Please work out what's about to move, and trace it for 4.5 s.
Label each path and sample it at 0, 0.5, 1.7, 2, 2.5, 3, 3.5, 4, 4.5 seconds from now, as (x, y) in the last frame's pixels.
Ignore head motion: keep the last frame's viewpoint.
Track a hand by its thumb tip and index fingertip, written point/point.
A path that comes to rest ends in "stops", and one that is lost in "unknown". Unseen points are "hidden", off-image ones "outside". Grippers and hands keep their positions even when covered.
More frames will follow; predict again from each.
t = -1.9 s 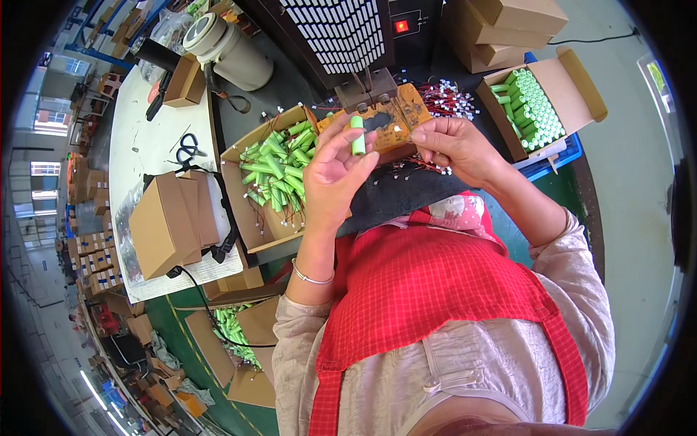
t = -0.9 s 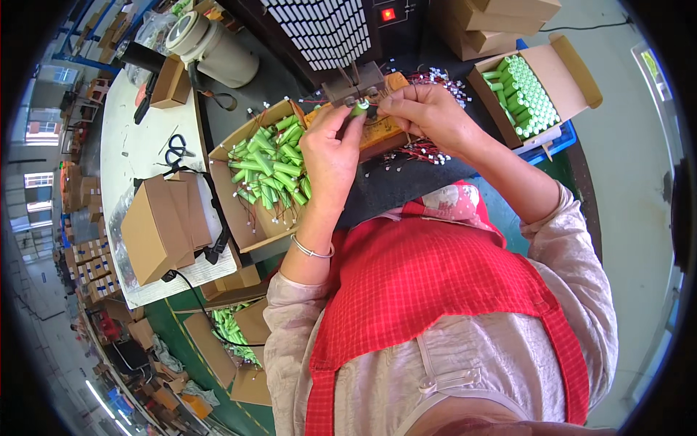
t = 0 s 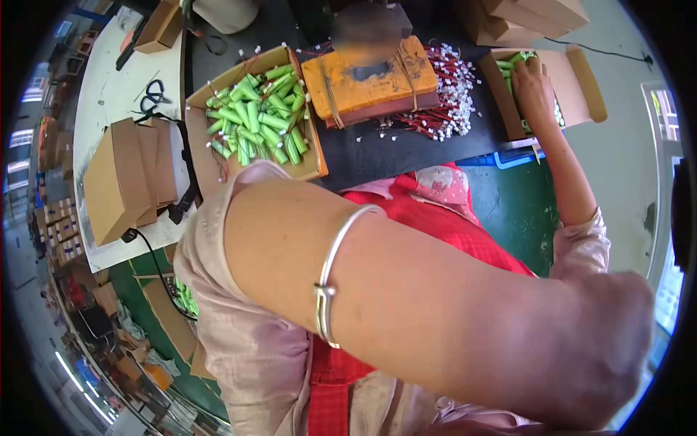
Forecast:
bunch of green batteries: hidden hidden (441, 157) (337, 94) (348, 83) (308, 107) (324, 112) (331, 81) (346, 85)
red and black connector wire: hidden hidden hidden (420, 50) (381, 72) (385, 69) (396, 121) (420, 81) (399, 78)
left hand: (539, 336)/(554, 322) (565, 345)/(585, 325) (460, 160)/(461, 152) (367, 97)/(355, 79) (364, 81)/(350, 70) (335, 89)/(330, 79) (341, 98)/(342, 88) (359, 82)/(347, 69) (362, 84)/(346, 70)
right hand: (516, 71)/(520, 66) (505, 71)/(508, 65) (427, 75)/(425, 66) (431, 52)/(424, 56) (389, 74)/(387, 77) (389, 76)/(387, 76) (415, 127)/(408, 116) (411, 83)/(411, 77) (388, 77)/(386, 70)

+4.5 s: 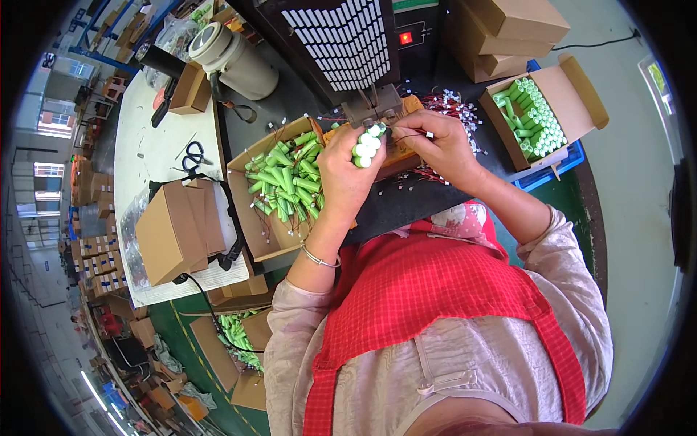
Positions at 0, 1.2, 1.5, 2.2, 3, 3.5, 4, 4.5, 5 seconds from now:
bunch of green batteries: (368, 145) (326, 150) (351, 145) (365, 142) (382, 189) (350, 154) (365, 142) (287, 160) (297, 168)
red and black connector wire: hidden (481, 118) (480, 117) (412, 130) (401, 193) (434, 137) (414, 131) hidden hidden
red and black connector wire: hidden hidden hidden hidden hidden hidden hidden (475, 111) (488, 94)
left hand: (382, 143)/(366, 132) (348, 144)/(336, 133) (370, 142)/(355, 135) (381, 138)/(369, 133) (376, 173)/(389, 166) (373, 152)/(368, 137) (380, 139)/(366, 133) (310, 150)/(299, 140) (326, 155)/(312, 145)
right hand: (402, 135)/(400, 128) (488, 127)/(489, 115) (491, 113)/(491, 100) (431, 140)/(428, 133) (413, 193)/(411, 186) (432, 138)/(432, 132) (411, 131)/(411, 126) (479, 120)/(477, 111) (492, 103)/(491, 106)

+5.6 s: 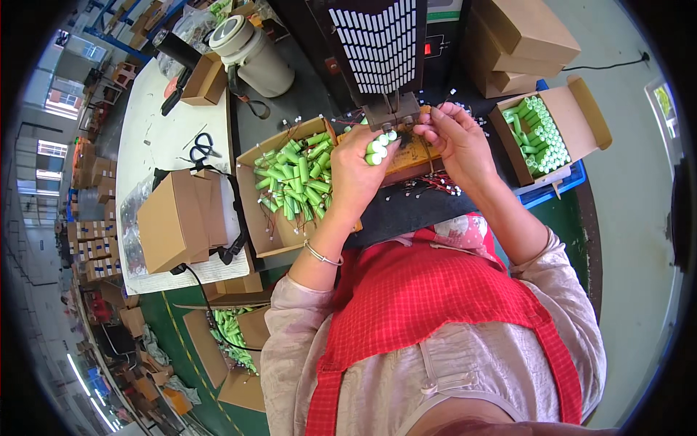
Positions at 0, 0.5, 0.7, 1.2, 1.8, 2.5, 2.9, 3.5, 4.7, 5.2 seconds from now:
bunch of green batteries: (379, 147) (382, 146) (383, 144) (383, 146) (388, 143) (367, 151) (382, 145) (379, 144) (284, 169) (354, 151)
red and black connector wire: (438, 109) (434, 113) (433, 113) (435, 141) (436, 150) (434, 156) (424, 135) (414, 124) hidden hidden
red and black connector wire: hidden hidden hidden hidden hidden hidden hidden hidden (475, 123) (485, 109)
left hand: (396, 145)/(385, 136) (397, 145)/(385, 137) (397, 144)/(386, 136) (397, 143)/(386, 137) (401, 144)/(392, 135) (392, 156)/(379, 139) (396, 146)/(386, 134) (393, 143)/(382, 131) (310, 159)/(300, 152) (359, 151)/(361, 136)
right hand: (440, 111)/(438, 110) (439, 107)/(436, 111) (440, 109)/(438, 112) (441, 142)/(448, 136) (439, 150)/(447, 148) (426, 158)/(431, 154) (421, 135)/(424, 130) (412, 123)/(412, 118) (483, 127)/(475, 118) (505, 124)/(505, 124)

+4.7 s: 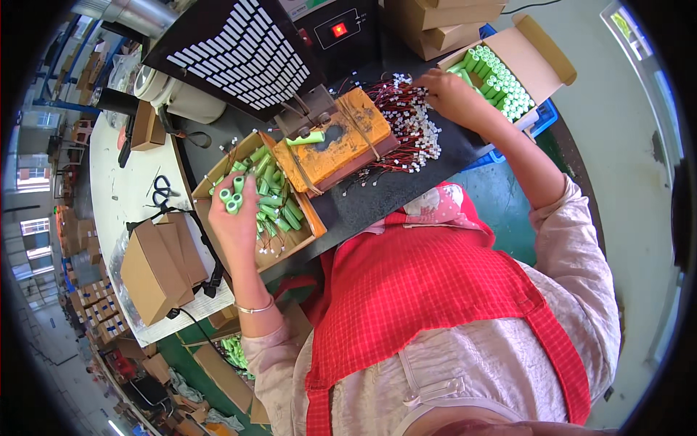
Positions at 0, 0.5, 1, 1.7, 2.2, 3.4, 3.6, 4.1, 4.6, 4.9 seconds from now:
bunch of green batteries: (232, 195) (292, 157) (256, 216) (324, 179) (320, 148) (301, 159) (312, 151) (308, 152) (228, 203) (267, 197)
red and black connector wire: (418, 89) (420, 72) (424, 150) (366, 176) (340, 134) (354, 131) (345, 129) (337, 129) hidden hidden
left hand: (253, 178)/(243, 172) (298, 156)/(293, 140) (277, 199)/(266, 187) (356, 172)/(350, 158) (333, 142)/(321, 125) (328, 158)/(315, 142) (328, 143)/(315, 134) (324, 145)/(309, 140) (227, 190)/(228, 179) (274, 183)/(276, 169)
right hand: (428, 91)/(417, 84) (447, 83)/(448, 83) (432, 147)/(429, 151) (373, 169)/(366, 177) (344, 130)/(349, 141) (360, 135)/(358, 141) (342, 129)/(343, 134) (341, 125)/(340, 130) (420, 120)/(413, 112) (431, 98)/(430, 94)

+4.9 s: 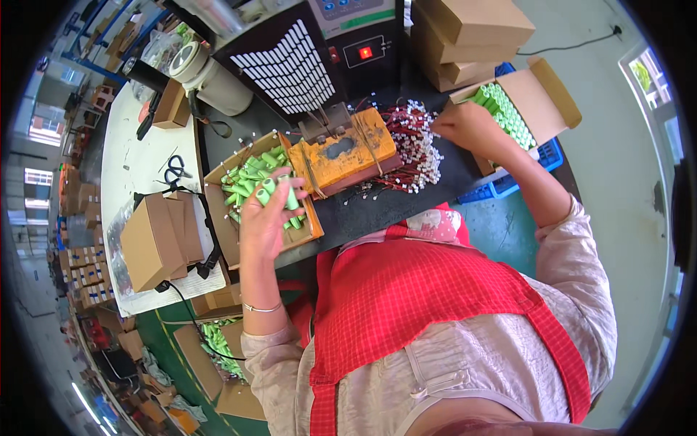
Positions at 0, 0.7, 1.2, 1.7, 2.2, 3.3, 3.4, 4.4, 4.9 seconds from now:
bunch of green batteries: (276, 193) (338, 167) (330, 157) (334, 151) (316, 158) (238, 190) (243, 188) (311, 177) (336, 170)
red and black connector wire: (431, 126) (401, 201) (362, 146) (355, 141) (362, 152) hidden hidden hidden hidden
red and black connector wire: hidden hidden hidden hidden hidden hidden hidden (435, 168) (385, 174)
left hand: (284, 181)/(288, 170) (362, 166)/(356, 149) (344, 155)/(335, 143) (343, 150)/(336, 143) (338, 159)/(333, 149) (251, 184)/(244, 173) (259, 180)/(251, 169) (332, 174)/(326, 152) (359, 167)/(354, 150)
right hand: (440, 128)/(440, 124) (419, 217)/(415, 212) (367, 145)/(372, 156) (355, 142)/(361, 155) (369, 154)/(367, 156) (414, 142)/(413, 133) (417, 141)/(417, 134) (445, 155)/(442, 156) (395, 177)/(394, 155)

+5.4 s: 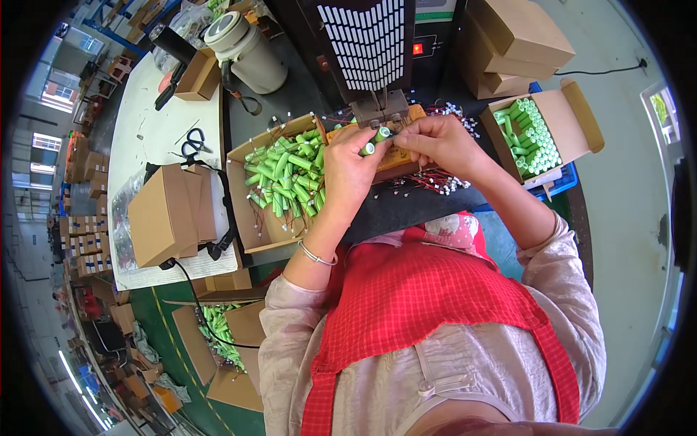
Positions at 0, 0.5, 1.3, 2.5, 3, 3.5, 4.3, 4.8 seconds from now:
bunch of green batteries: (375, 142) (367, 148) (373, 141) (353, 165) (388, 153) (380, 136) (378, 148) (378, 134)
red and black connector wire: (399, 136) (416, 148) (405, 137) hidden hidden hidden hidden hidden
red and black connector wire: hidden hidden hidden (470, 98) (421, 177) (402, 134) (413, 151) (396, 134)
left hand: (386, 143)/(379, 131) (380, 149)/(374, 139) (384, 142)/(373, 132) (363, 174)/(359, 147) (404, 160)/(399, 142) (386, 144)/(376, 127) (378, 156)/(378, 139) (381, 144)/(374, 133)
right hand: (399, 140)/(401, 147) (420, 147)/(412, 150) (409, 137)/(407, 145) (488, 132)/(488, 134) (438, 183)/(438, 181) (406, 132)/(406, 140) (419, 152)/(417, 158) (404, 140)/(406, 133)

